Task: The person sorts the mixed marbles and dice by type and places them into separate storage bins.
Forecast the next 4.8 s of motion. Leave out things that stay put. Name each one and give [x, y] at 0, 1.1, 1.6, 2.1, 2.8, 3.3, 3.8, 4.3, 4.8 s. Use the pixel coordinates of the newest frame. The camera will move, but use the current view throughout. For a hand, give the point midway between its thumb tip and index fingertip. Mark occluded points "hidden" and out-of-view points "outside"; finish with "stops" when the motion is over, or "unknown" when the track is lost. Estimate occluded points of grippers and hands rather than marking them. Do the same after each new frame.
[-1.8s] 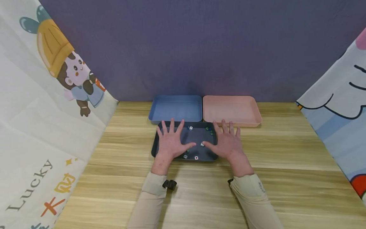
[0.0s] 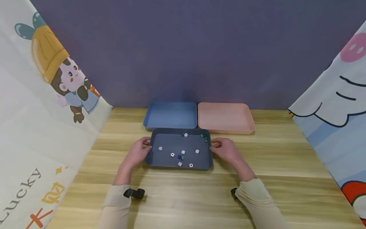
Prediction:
dark gray tray: [179, 149] [194, 149] [199, 149] stops
white die: [160, 148] [160, 148] [160, 148] [160, 148] [160, 148] [160, 148] [178, 145] [180, 141] [194, 119]
left hand: [152, 142] [165, 142] [170, 143] stops
right hand: [214, 146] [227, 145] [232, 145] [231, 145] [189, 139] [179, 150] [179, 151] [182, 146] [195, 123]

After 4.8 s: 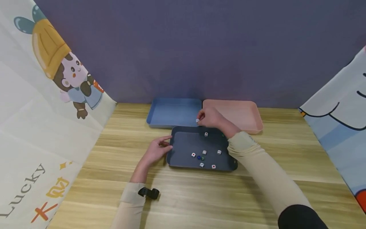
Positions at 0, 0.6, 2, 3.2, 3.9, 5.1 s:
white die: [197, 120] [210, 104] [205, 108] stops
white die: [193, 155] [193, 155] [193, 155] [193, 155] [192, 155] [198, 134]
right hand: [199, 122] [213, 104] [214, 103] [197, 144] [193, 157] [199, 136]

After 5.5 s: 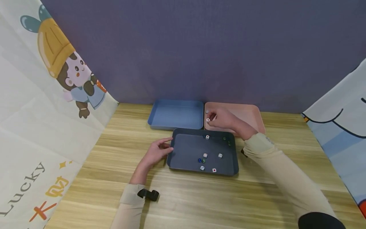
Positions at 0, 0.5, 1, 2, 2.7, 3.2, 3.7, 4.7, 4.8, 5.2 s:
white die: [208, 120] [216, 109] [216, 105] [213, 110] stops
right hand: [209, 122] [217, 111] [217, 106] [217, 103] [211, 117] [210, 133] [213, 138] [210, 138] stops

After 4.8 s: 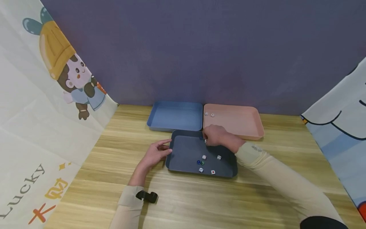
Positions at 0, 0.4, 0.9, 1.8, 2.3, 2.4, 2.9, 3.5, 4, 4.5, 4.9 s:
white die: [205, 141] [204, 139] [210, 128] [220, 110] [218, 110] [218, 115] stops
right hand: [210, 142] [208, 141] [213, 128] [222, 111] [221, 109] [221, 109] [222, 109] [217, 124] [211, 146] [208, 155] [205, 156]

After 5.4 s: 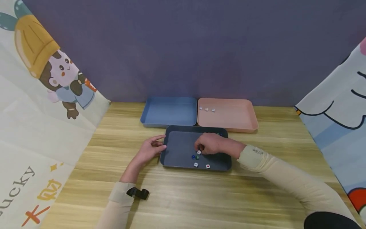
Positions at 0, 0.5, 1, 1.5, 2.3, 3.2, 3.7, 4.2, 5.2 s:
white die: [199, 152] [199, 148] [207, 129] [216, 110] [217, 104] [217, 108] stops
right hand: [201, 154] [201, 150] [209, 131] [218, 112] [220, 105] [221, 104] [217, 108] [211, 122] [214, 150]

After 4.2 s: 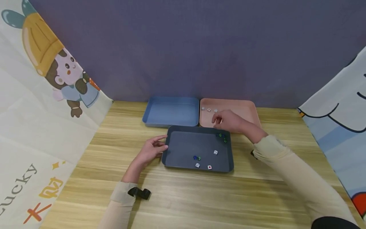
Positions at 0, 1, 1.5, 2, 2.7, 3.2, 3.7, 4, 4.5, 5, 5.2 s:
white die: [216, 152] [215, 153] [214, 151] [211, 142] [214, 120] [214, 108] [212, 118] [212, 118] [212, 118] hidden hidden
right hand: [215, 125] [217, 153] [216, 152] [214, 144] [216, 122] [216, 111] [217, 108] [217, 107] [215, 109] [206, 123] [201, 132]

